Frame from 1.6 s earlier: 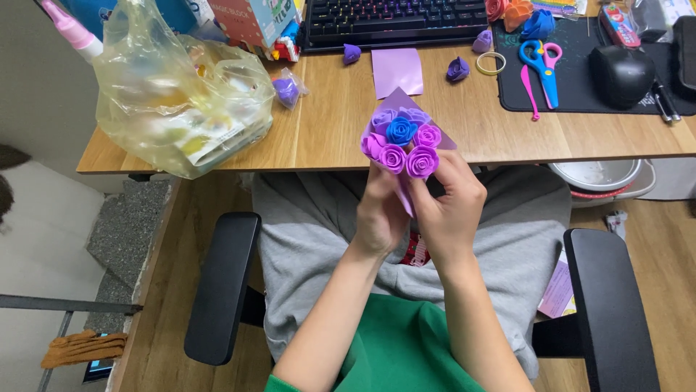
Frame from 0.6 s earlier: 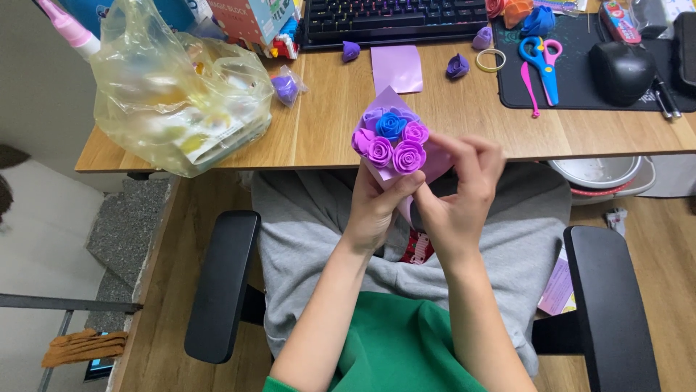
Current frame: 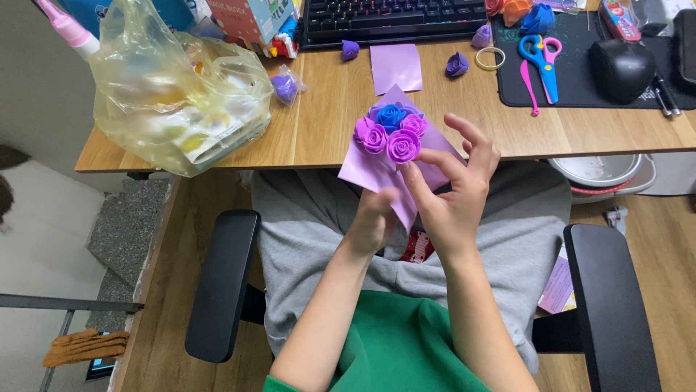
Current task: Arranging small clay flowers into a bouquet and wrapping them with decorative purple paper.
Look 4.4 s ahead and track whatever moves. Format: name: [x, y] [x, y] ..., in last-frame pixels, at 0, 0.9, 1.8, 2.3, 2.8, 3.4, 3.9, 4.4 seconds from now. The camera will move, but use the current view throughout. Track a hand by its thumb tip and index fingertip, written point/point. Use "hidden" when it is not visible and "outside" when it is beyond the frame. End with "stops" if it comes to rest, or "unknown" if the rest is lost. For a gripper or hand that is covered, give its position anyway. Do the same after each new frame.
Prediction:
bouquet of clay roses: [390, 132] [400, 134] [412, 131] [392, 139] [389, 140] [391, 148] [393, 139] [389, 145]
large purple wrapping paper: [396, 159] [404, 160] [376, 153] [360, 156] [382, 151] [387, 152] [389, 164] [387, 157]
left hand: [405, 182]/[394, 125] [409, 157]/[398, 132] [387, 159]/[387, 140] [354, 142]/[359, 118] [363, 149]/[369, 122] [385, 176]/[399, 148] [370, 156]/[388, 146] [396, 170]/[390, 142]
right hand: [403, 160]/[410, 156] [404, 159]/[410, 158] [399, 160]/[406, 155] [391, 164]/[402, 160] [380, 171]/[393, 170] [395, 174]/[411, 182] [388, 168]/[401, 175] [397, 179]/[404, 187]

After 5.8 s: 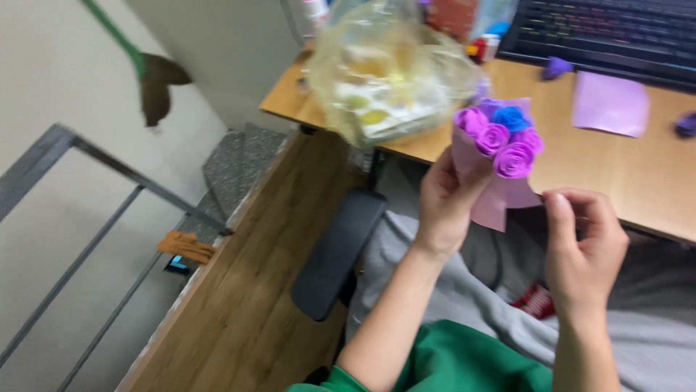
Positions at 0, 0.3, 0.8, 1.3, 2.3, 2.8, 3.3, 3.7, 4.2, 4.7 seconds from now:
bouquet of clay roses: [500, 136] [456, 135] [552, 157] [570, 162] [616, 173] [589, 178] [598, 191] [608, 182] [607, 181] [574, 178]
large purple wrapping paper: [493, 169] [452, 166] [525, 184] [558, 196] [570, 196] [594, 190] [580, 189] [593, 198] [599, 194] [578, 190]
left hand: [491, 167]/[485, 147] [452, 164]/[447, 151] [529, 187]/[523, 169] [562, 193]/[555, 166] [535, 184]/[572, 174] [556, 191]/[570, 173] [545, 176]/[578, 163] [553, 178]/[597, 176] [615, 232]/[596, 161] [596, 222]/[579, 171]
right hand: [557, 195]/[550, 197] [498, 187]/[487, 168] [536, 200]/[554, 194] [617, 211]/[641, 216] [594, 213]/[607, 212] [587, 212]/[606, 223] [592, 213]/[614, 223] [588, 213]/[607, 221] [601, 217]/[616, 221] [587, 223]/[596, 225]

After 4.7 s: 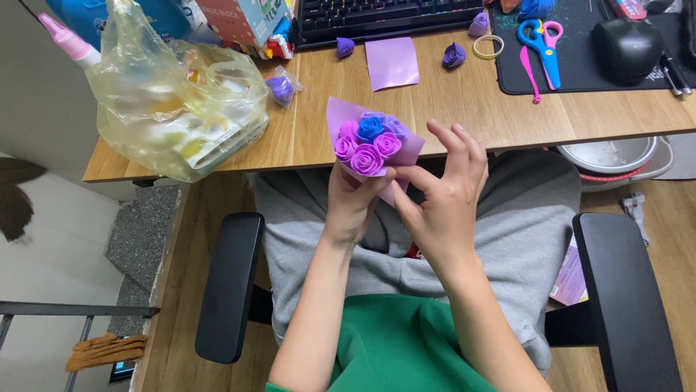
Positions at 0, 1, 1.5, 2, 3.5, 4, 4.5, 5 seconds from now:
bouquet of clay roses: [370, 143] [313, 141] [356, 149] [357, 148] [381, 156] [381, 153] [374, 154] [386, 160]
large purple wrapping paper: [374, 152] [322, 154] [362, 159] [364, 158] [383, 163] [387, 164] [380, 164] [382, 171]
small purple paper square: [391, 63] [411, 120] [420, 168] [427, 177] [423, 185] [423, 180] [445, 160] [430, 157]
left hand: [399, 173]/[373, 135] [339, 164]/[314, 135] [384, 174]/[353, 133] [391, 178]/[359, 133] [407, 186]/[377, 136] [414, 190]/[392, 145] [409, 195]/[394, 156] [417, 197]/[400, 154]
right hand: [390, 177]/[395, 176] [394, 171]/[407, 128] [422, 158]/[420, 160] [436, 168]/[433, 156] [395, 199]/[401, 173] [438, 172]/[429, 148] [471, 163]/[471, 141] [446, 166]/[456, 167]

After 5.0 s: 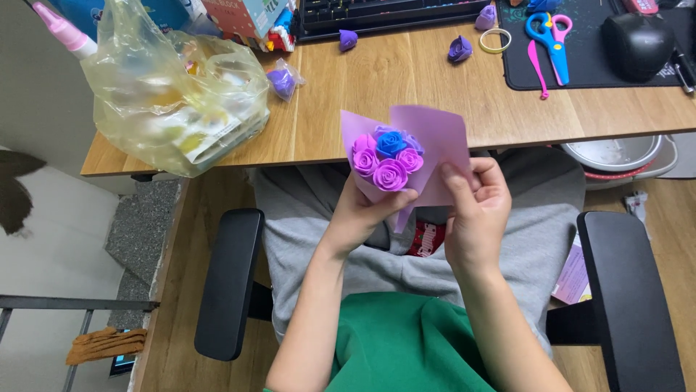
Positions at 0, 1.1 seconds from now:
bouquet of clay roses: [387, 158] [371, 160]
large purple wrapping paper: [383, 169] [366, 164]
small purple paper square: [433, 155] [400, 163]
left hand: [419, 197]/[402, 152] [401, 178]/[403, 163]
right hand: [449, 165]/[459, 166] [402, 197]/[415, 174]

